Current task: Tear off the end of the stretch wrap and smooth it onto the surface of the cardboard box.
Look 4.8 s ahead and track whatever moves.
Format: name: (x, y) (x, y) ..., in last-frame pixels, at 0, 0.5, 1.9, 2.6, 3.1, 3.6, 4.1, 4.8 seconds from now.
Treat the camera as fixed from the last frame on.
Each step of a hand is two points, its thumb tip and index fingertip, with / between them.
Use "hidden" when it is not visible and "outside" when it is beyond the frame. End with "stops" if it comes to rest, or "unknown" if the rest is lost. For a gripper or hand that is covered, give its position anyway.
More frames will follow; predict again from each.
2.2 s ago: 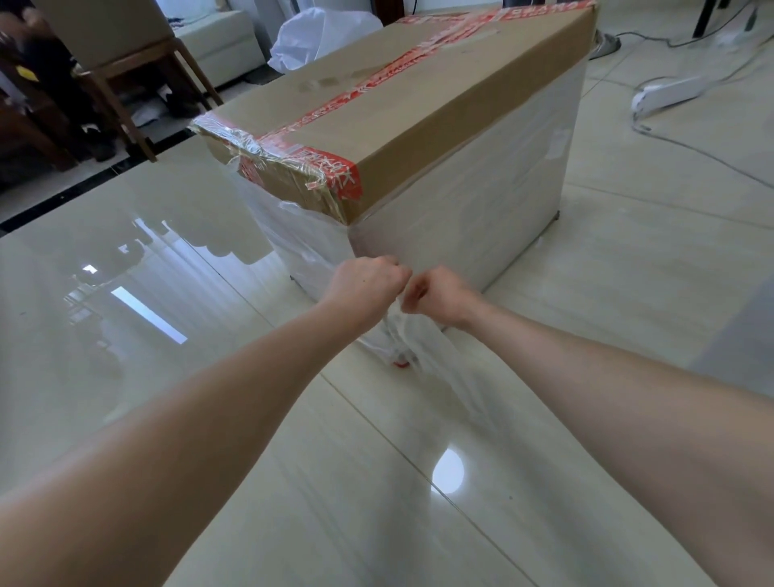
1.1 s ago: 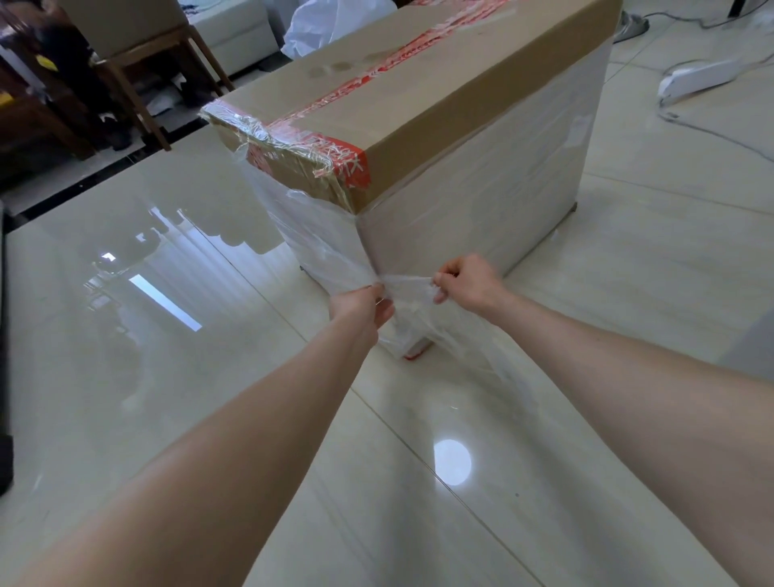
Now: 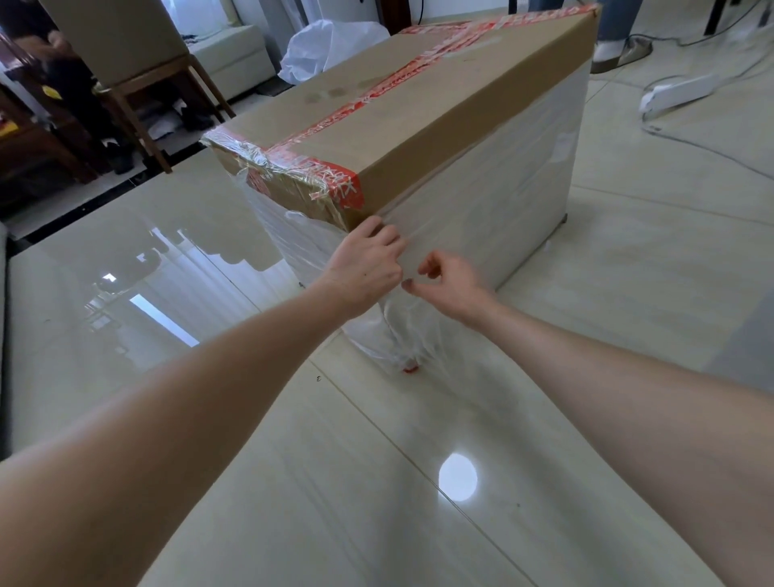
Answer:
clear stretch wrap end: (417, 322) (408, 306) (459, 280) (506, 245) (491, 246) (485, 228) (476, 231) (478, 233)
left hand: (384, 265)/(380, 270) (383, 248)/(369, 255) (460, 217)/(458, 216) (513, 181)/(503, 188) (534, 181)/(529, 178) (524, 180)/(523, 168) (513, 168)/(510, 159) (514, 164)/(513, 162)
right hand: (404, 282)/(420, 276) (418, 263)/(414, 262) (500, 223)/(499, 229) (546, 213)/(576, 200) (526, 241)/(527, 244) (537, 245)/(537, 251) (524, 263)/(527, 271) (527, 273)/(528, 278)

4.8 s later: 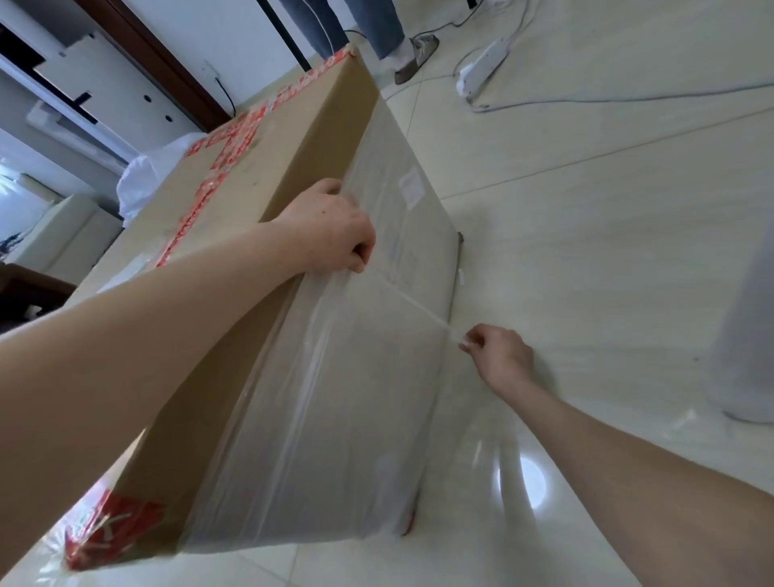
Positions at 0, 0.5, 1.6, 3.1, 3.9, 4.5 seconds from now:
clear stretch wrap end: (381, 339) (382, 334) (383, 332) (364, 352) (370, 350) (378, 327)
left hand: (367, 257)/(365, 254) (364, 251)/(359, 243) (364, 244)/(360, 244) (380, 328)/(396, 263) (384, 322)/(398, 268) (393, 290)/(399, 240)
right hand: (461, 338)/(465, 339) (461, 335)/(460, 339) (459, 333)/(466, 323) (390, 320)/(417, 306) (405, 313)/(429, 304) (425, 289)/(437, 289)

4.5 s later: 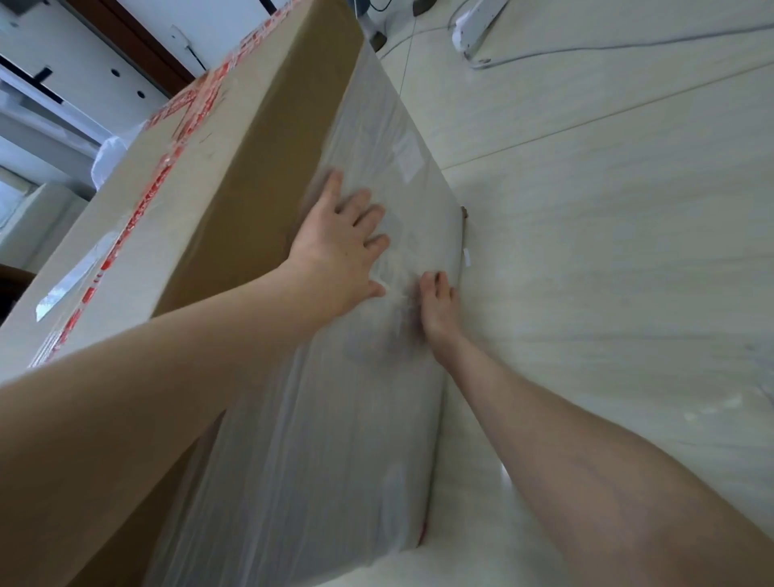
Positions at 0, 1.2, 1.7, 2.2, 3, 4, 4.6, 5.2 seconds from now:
clear stretch wrap end: (375, 321) (356, 346) (385, 339) (382, 341) (372, 346) (390, 350) (377, 357) (373, 339)
left hand: (391, 279)/(395, 219) (379, 290)/(391, 237) (400, 296)/(408, 240) (394, 295)/(405, 242) (391, 285)/(405, 231) (413, 306)/(422, 247) (393, 318)/(404, 257) (390, 296)/(404, 238)
right hand: (427, 274)/(440, 273) (380, 275)/(408, 254) (430, 291)/(456, 280) (414, 294)/(438, 283) (395, 276)/(427, 255) (423, 290)/(452, 279) (415, 302)/(438, 288) (402, 271)/(435, 254)

